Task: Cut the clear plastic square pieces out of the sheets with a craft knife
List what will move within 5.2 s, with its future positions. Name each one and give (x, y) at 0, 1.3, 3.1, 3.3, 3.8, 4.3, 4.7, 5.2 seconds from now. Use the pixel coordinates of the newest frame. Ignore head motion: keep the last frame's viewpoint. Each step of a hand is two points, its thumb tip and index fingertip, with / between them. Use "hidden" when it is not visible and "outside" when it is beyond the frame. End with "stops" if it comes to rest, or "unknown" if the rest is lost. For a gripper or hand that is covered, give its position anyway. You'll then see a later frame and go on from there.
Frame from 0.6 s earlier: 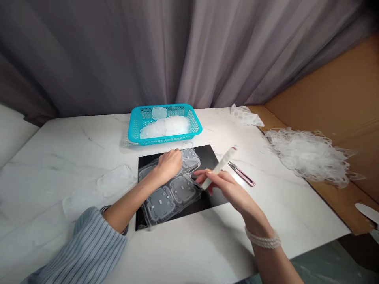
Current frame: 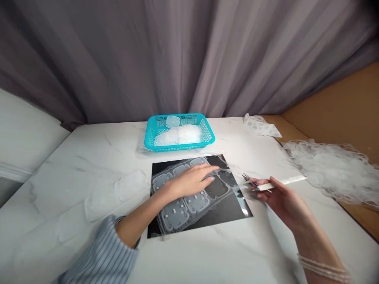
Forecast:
white-handled craft knife: (280, 183) (209, 180) (235, 168) (236, 169) (241, 171) (246, 174) (248, 173) (249, 171)
clear molded plastic sheet: (185, 193) (194, 199) hidden (177, 198) stops
clear plastic square piece: (199, 163) (196, 166) (209, 178) (205, 176) (202, 174) (198, 169) stops
clear plastic square piece: (181, 170) hidden hidden hidden hidden hidden (176, 178) (176, 178)
left hand: (211, 176)/(219, 167) (193, 192)/(192, 174) unknown
right hand: (268, 174)/(260, 182) (194, 175)/(191, 177) (224, 161)/(220, 159) (224, 162)/(222, 159) (227, 163)/(222, 160) (225, 165)/(217, 162) (229, 170)/(217, 174) (232, 167)/(220, 175)

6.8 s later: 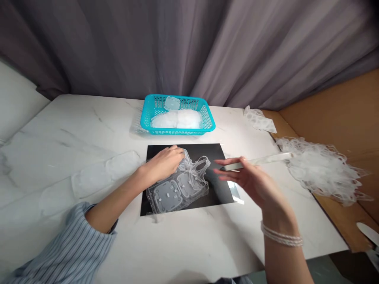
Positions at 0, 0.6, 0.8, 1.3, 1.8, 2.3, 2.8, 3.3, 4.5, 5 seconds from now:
white-handled craft knife: (258, 161) (254, 159) (288, 183) (216, 161) (190, 166) (187, 184) (178, 189) (202, 155) (188, 152) (195, 148)
clear molded plastic sheet: (176, 179) (178, 176) (179, 176) (177, 177) (173, 177) (170, 179) (185, 167) (180, 175) (183, 183) (179, 177)
clear plastic square piece: hidden (181, 163) (182, 166) (180, 161) (173, 159) (173, 159) (173, 159) (184, 158) (177, 173) (168, 158)
left hand: (179, 159)/(184, 164) (191, 148)/(192, 152) (195, 146)/(199, 145) (170, 163)/(177, 158) (162, 176)/(166, 165) (162, 179)/(168, 166) (161, 183)/(170, 169) (164, 178)/(170, 165) (186, 168)/(185, 169) (176, 151)/(176, 151)
right hand: (236, 156)/(221, 162) (243, 155)/(233, 164) (270, 166)/(261, 163) (195, 157)/(189, 157) (172, 166)/(170, 167) (172, 173)/(168, 174) (171, 174)/(161, 165) (190, 154)/(187, 152) (185, 160)/(188, 168) (198, 151)/(199, 156)

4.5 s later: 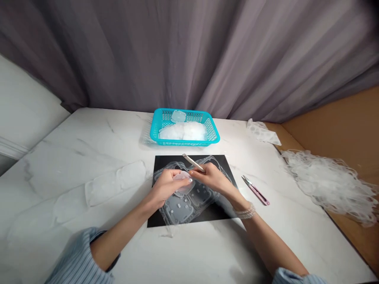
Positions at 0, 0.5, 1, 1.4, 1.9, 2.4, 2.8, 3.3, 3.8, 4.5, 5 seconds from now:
white-handled craft knife: (194, 163) (200, 159) (212, 154) (213, 153) (215, 153) (217, 152) (216, 151) (216, 117) (226, 166) (262, 187) (223, 214)
clear molded plastic sheet: (189, 195) (185, 188) (184, 189) (184, 189) (184, 189) (184, 189) (184, 189) (184, 189) (182, 187) (184, 186) (184, 183)
clear plastic square piece: (184, 184) (175, 169) (179, 172) (180, 174) (179, 173) (189, 169) (188, 169) (191, 133) hidden hidden hidden
left hand: (192, 179)/(191, 180) (183, 162)/(182, 162) (182, 163)/(184, 159) (182, 164)/(185, 160) (178, 163)/(181, 155) (183, 167)/(184, 168) (181, 165)/(182, 167) (174, 159)/(176, 157) (181, 176)/(185, 170) (184, 182)/(187, 170) (185, 216)/(191, 205)
right hand: (191, 171)/(194, 179) (203, 163)/(204, 168) (191, 167)/(190, 168) (193, 165)/(192, 167) (192, 175)/(187, 169) (197, 163)/(199, 167) (196, 162)/(199, 167) (197, 130)/(197, 133) (225, 169)/(228, 171) (247, 168)/(227, 176) (197, 200)/(197, 205)

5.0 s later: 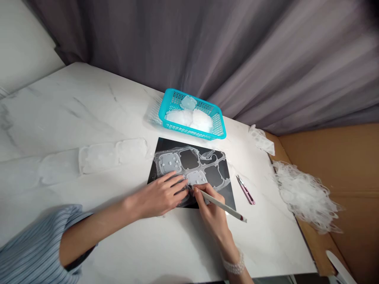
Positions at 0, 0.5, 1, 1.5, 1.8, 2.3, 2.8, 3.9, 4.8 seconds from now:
white-handled craft knife: (219, 204) (212, 207) (201, 226) (236, 199) (280, 206) (272, 232) (233, 206) (249, 212) (271, 223)
clear molded plastic sheet: (188, 170) (187, 171) (187, 170) (191, 173) (189, 174) (202, 172) stops
clear plastic square piece: (197, 177) (197, 177) (197, 177) (201, 176) (240, 184) (198, 193) (200, 192) (204, 185) (205, 187)
left hand: (180, 200)/(187, 191) (180, 199)/(188, 190) (181, 199)/(186, 190) (179, 198)/(189, 188) (179, 198)/(189, 189) (210, 184)/(209, 190) (211, 191)/(208, 196) (217, 183)/(218, 178) (217, 182)/(219, 183)
right hand: (196, 188)/(194, 193) (194, 188)/(192, 193) (192, 196)/(184, 194) (218, 183)/(212, 178) (262, 188)/(259, 186) (240, 198)/(223, 187) (213, 187)/(227, 196) (230, 183)/(242, 197) (225, 185)/(243, 199)

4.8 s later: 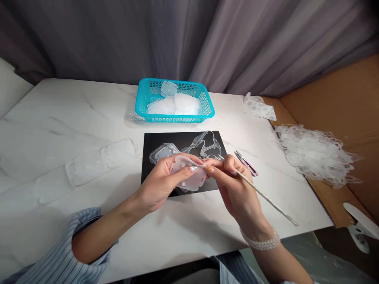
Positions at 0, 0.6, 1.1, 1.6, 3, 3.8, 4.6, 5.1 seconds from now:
white-handled craft knife: (261, 193) (314, 168) (257, 161) (223, 133) (198, 217) (202, 216) (189, 222) (189, 222)
clear molded plastic sheet: (184, 153) (184, 153) (186, 161) (185, 157) (182, 158) (183, 158) stops
clear plastic square piece: hidden (192, 178) (186, 178) (186, 173) (180, 171) stops
left hand: (199, 165)/(202, 165) (190, 164)/(184, 144) (172, 155)/(175, 145) (170, 156)/(175, 145) (172, 193)/(173, 182) (172, 194)/(173, 181) (171, 195)/(172, 182) (174, 197)/(173, 181)
right hand: (209, 166)/(232, 176) (301, 140)/(297, 150) (244, 150)/(254, 157) (220, 131)/(222, 129) (186, 196)/(175, 190) (184, 197)/(175, 193) (179, 193)/(169, 181) (178, 193)/(169, 181)

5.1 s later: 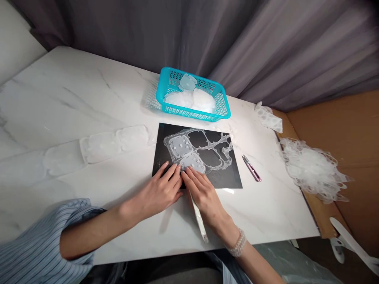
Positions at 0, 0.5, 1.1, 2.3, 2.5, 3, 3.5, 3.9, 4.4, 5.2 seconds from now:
white-handled craft knife: (198, 215) (283, 167) (288, 212) (238, 177) (283, 217) (305, 231) (255, 222) (257, 205) (260, 202) (254, 189)
clear molded plastic sheet: (196, 151) (203, 152) (209, 150) stops
clear plastic square piece: (193, 163) (241, 153) (198, 179) (211, 176) (213, 177) (216, 177) (206, 168) (201, 171) (207, 168) (197, 74)
left hand: (182, 189)/(182, 174) (182, 187)/(186, 172) (196, 151)/(210, 177) (228, 180)/(226, 178) (231, 176)/(230, 170) (229, 174)/(233, 174) (205, 155)/(209, 157) (204, 167)/(210, 154) (200, 161)/(208, 157) (185, 84)/(189, 70)
right hand: (188, 186)/(179, 173) (259, 156)/(248, 157) (236, 186)/(220, 181) (225, 164)/(235, 174) (238, 174)/(256, 191) (237, 179)/(262, 198) (226, 188)/(247, 215) (218, 173)/(238, 186) (222, 172)/(240, 185) (234, 164)/(241, 179)

